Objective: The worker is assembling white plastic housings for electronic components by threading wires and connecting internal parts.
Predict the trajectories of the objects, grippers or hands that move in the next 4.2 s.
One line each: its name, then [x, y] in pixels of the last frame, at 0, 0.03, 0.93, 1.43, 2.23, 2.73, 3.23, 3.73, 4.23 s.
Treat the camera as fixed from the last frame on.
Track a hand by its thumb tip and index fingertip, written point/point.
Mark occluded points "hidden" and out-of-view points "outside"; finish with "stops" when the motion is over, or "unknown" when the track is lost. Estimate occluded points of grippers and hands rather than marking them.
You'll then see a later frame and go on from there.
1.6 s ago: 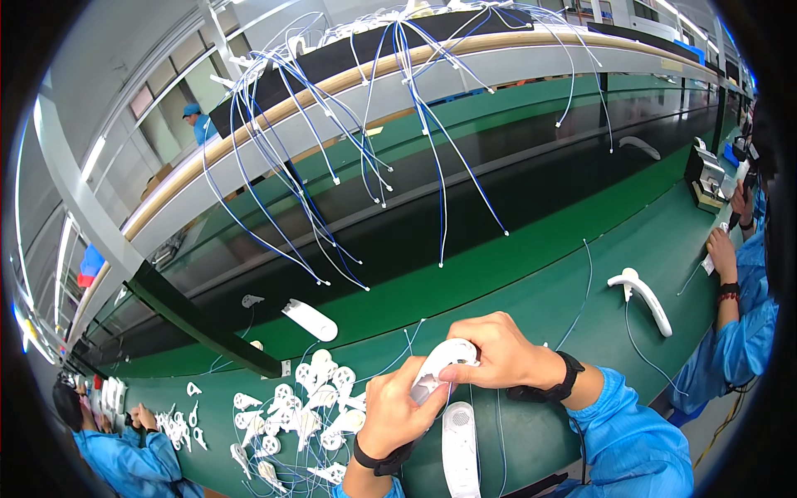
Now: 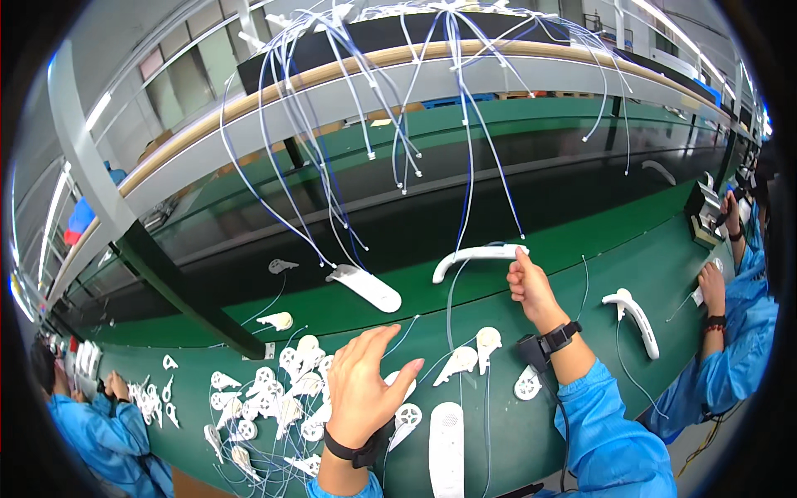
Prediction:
white curved plastic housing: [478, 255] [480, 253] [558, 274] stops
white curved plastic housing: [366, 286] [366, 286] [366, 286] [366, 286] [497, 409] [450, 352] [348, 311] [337, 292] [346, 303]
white speaker insert with blue wire: [276, 320] [276, 320] [276, 320] [276, 320] [276, 320] [276, 320] [429, 301] [472, 322] [529, 353]
left hand: [416, 364]/[395, 332] [417, 364]/[397, 332] [444, 367]/[429, 335] [444, 365]/[431, 334] [486, 362]/[494, 368] [437, 338]/[468, 338] [331, 312]/[360, 301] [344, 312]/[351, 300] [356, 329]/[353, 312]
right hand: [518, 249]/[514, 270] [517, 251]/[514, 271] [508, 326]/[506, 313] [471, 322]/[484, 299] [547, 378]/[506, 346] [473, 313]/[467, 302] [441, 315]/[437, 300] [481, 332]/[479, 309] [561, 353]/[553, 327]

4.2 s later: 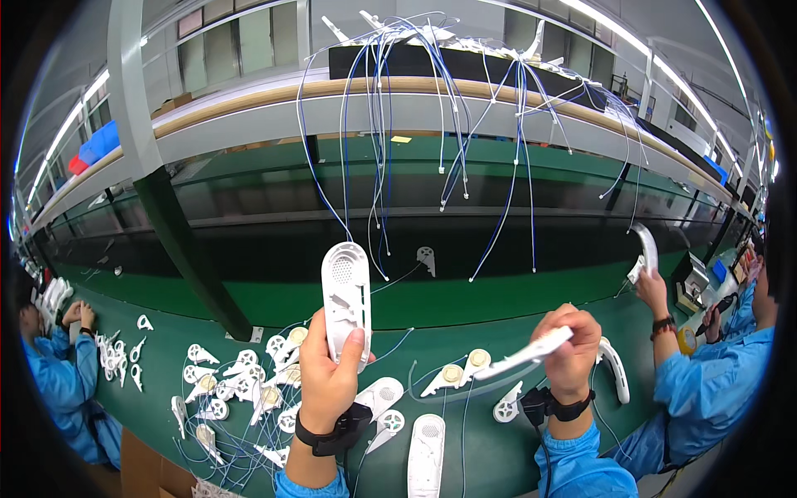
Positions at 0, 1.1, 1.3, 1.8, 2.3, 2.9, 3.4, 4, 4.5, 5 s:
white curved plastic housing: [346, 303] [436, 345] [437, 344] [455, 357] [451, 358] [451, 367] [497, 266] [614, 250] stops
white speaker insert with blue wire: [529, 352] [460, 334] [462, 334] [481, 344] [477, 347] [476, 356] hidden hidden hidden hidden
white speaker insert with blue wire: [426, 258] [426, 258] [426, 258] [426, 258] [426, 258] [426, 258] [426, 258] [426, 258] [513, 256] [600, 296]
left hand: [356, 329]/[353, 312] [432, 376]/[429, 345] [432, 373]/[426, 354] [441, 385]/[435, 367] [449, 381]/[430, 363] [453, 389]/[434, 365] [425, 368]/[395, 314] [421, 367]/[402, 332] [419, 369]/[402, 334] [420, 377]/[409, 344]
right hand: [561, 353]/[552, 326] [470, 340]/[472, 314] [469, 340]/[472, 314] [464, 353]/[460, 330] [449, 361]/[453, 337] [453, 369]/[456, 358] [540, 256]/[531, 278] [526, 275]/[530, 280] [528, 270]/[535, 255] [561, 258]/[557, 253]

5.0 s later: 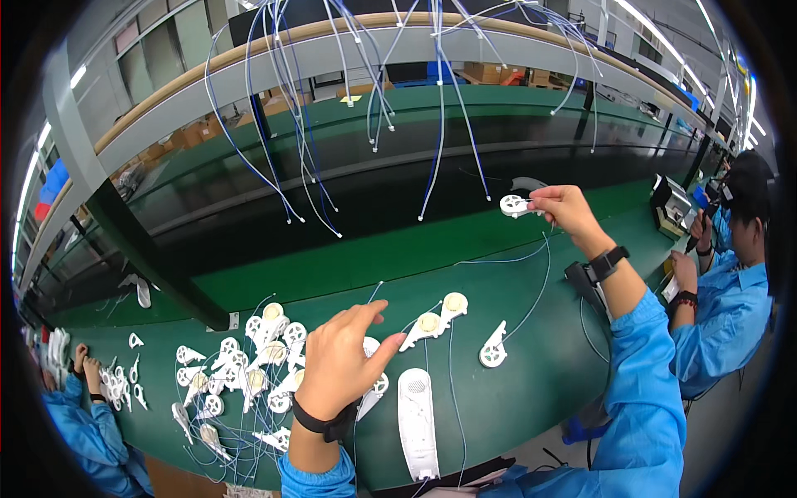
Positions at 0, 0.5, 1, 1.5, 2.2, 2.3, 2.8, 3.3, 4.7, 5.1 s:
white curved plastic housing: [417, 422] [417, 422] [411, 421] [385, 370] [380, 358] [388, 360] [390, 357] [387, 355] [368, 363] [356, 371]
white speaker insert with blue wire: [516, 205] [591, 340] [581, 314] [610, 240] [455, 334] [440, 336] [418, 332] [415, 331] [412, 340] [398, 338]
left hand: [399, 341]/[383, 309] [410, 404]/[381, 387] [407, 408]/[385, 378] [345, 335]/[354, 334] [380, 350]/[391, 340] [390, 358]/[397, 339] [396, 379]/[405, 341] [416, 373]/[407, 343] [424, 371]/[415, 361] [425, 366]/[419, 351]
right hand: [534, 206]/[530, 202] [528, 305]/[528, 302] [508, 313]/[507, 291] [569, 242]/[569, 232] [467, 340]/[449, 312] [445, 340]/[435, 315] [413, 338]/[410, 317] [412, 335]/[408, 313] [404, 338]/[408, 344] [405, 327]/[407, 337]

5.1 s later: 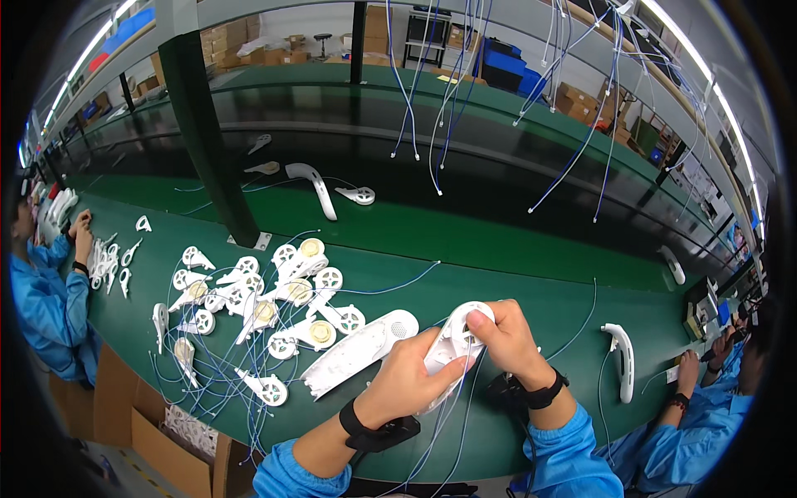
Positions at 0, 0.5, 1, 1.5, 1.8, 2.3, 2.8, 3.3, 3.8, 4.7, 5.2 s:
white curved plastic housing: [453, 349] [515, 265] [555, 240] [669, 268] stops
white curved plastic housing: [316, 187] [316, 187] [316, 187] [316, 187] [316, 187] [422, 182] [506, 179] [502, 405] [490, 434] [465, 421] [445, 361]
white speaker insert with blue wire: [357, 195] [357, 195] [357, 195] [357, 195] [453, 193] [450, 211] [455, 254] [460, 302] [463, 353] stops
white speaker insert with blue wire: [264, 168] [264, 168] [264, 168] [264, 168] [264, 168] [264, 168] [264, 168] [264, 168] [264, 168] [264, 168] [517, 235]
white speaker insert with blue wire: [259, 143] [259, 143] [259, 143] [259, 143] [259, 143] [259, 143] [259, 143] [259, 143] [259, 143] [259, 143] [494, 205]
left hand: [466, 364]/[462, 346] [425, 329]/[410, 287] [423, 324]/[426, 308] [434, 331]/[437, 322] [439, 337]/[442, 327] [447, 341]/[449, 329] [434, 325]/[456, 332] [463, 388]/[487, 371] [476, 437]/[501, 405] [478, 415]/[496, 387] [410, 325]/[425, 320]
right hand: [464, 316]/[455, 327] [553, 241]/[538, 268] [576, 245]/[564, 264] [506, 232]/[508, 235] [426, 218]/[448, 200] [436, 237]/[449, 223] [483, 278]/[484, 259] [506, 389]/[495, 372] [461, 264]/[462, 260] [400, 224]/[398, 221] [536, 273]/[535, 269]

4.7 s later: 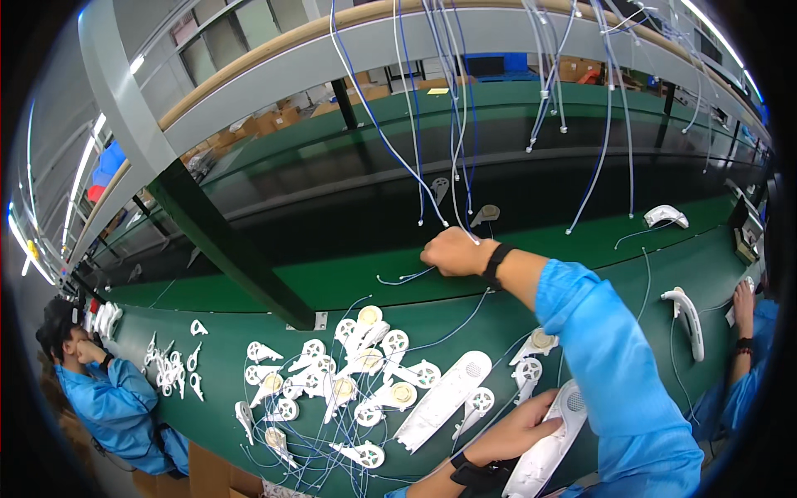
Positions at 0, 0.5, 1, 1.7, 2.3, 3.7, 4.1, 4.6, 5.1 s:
white curved plastic housing: [548, 442] [516, 409] [522, 401] [534, 394] [528, 390] [532, 391] [534, 388] stops
white speaker insert with blue wire: [486, 214] [538, 269] [562, 339] stops
white speaker insert with blue wire: [438, 190] [518, 248] [546, 306] [524, 314] [561, 311] [556, 350] stops
left hand: [561, 424]/[573, 392] [480, 365]/[494, 354] [464, 359]/[490, 345] [501, 376]/[513, 362] [503, 378]/[508, 358] [536, 394]/[539, 354] [539, 397]/[536, 355] [547, 392]/[537, 358] [552, 396]/[544, 365]
right hand: [444, 262]/[441, 260] [586, 281]/[584, 278] [592, 452]/[583, 446] [536, 319]/[517, 309] [565, 320]/[557, 303] [566, 331]/[556, 320] [556, 336]/[549, 329] [550, 347]/[544, 333] [544, 356]/[533, 334]

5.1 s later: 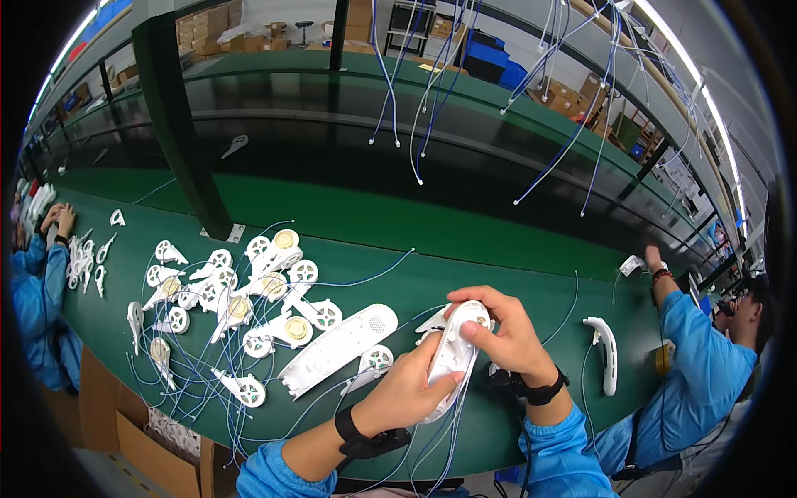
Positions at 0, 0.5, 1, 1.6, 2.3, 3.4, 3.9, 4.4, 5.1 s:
white curved plastic housing: [453, 355] [455, 356] [454, 353] [454, 359] [442, 356] [497, 228] [513, 229] stops
white speaker insert with blue wire: [468, 321] [471, 328] [466, 328] [460, 341] [461, 342] hidden hidden hidden hidden
left hand: [459, 375]/[457, 340] [462, 378]/[459, 361] [461, 372]/[459, 353] [463, 379]/[459, 357] [465, 375]/[457, 345] [449, 355]/[437, 318] [450, 362]/[449, 343] [456, 365]/[452, 349] [459, 370]/[455, 357]
right hand: [460, 328]/[452, 302] [450, 335]/[455, 312] [459, 326]/[448, 333] [449, 341]/[447, 345] [450, 348]/[445, 346] [551, 247]/[535, 256] [518, 254]/[516, 268] [514, 256]/[514, 271] [498, 267]/[497, 276]

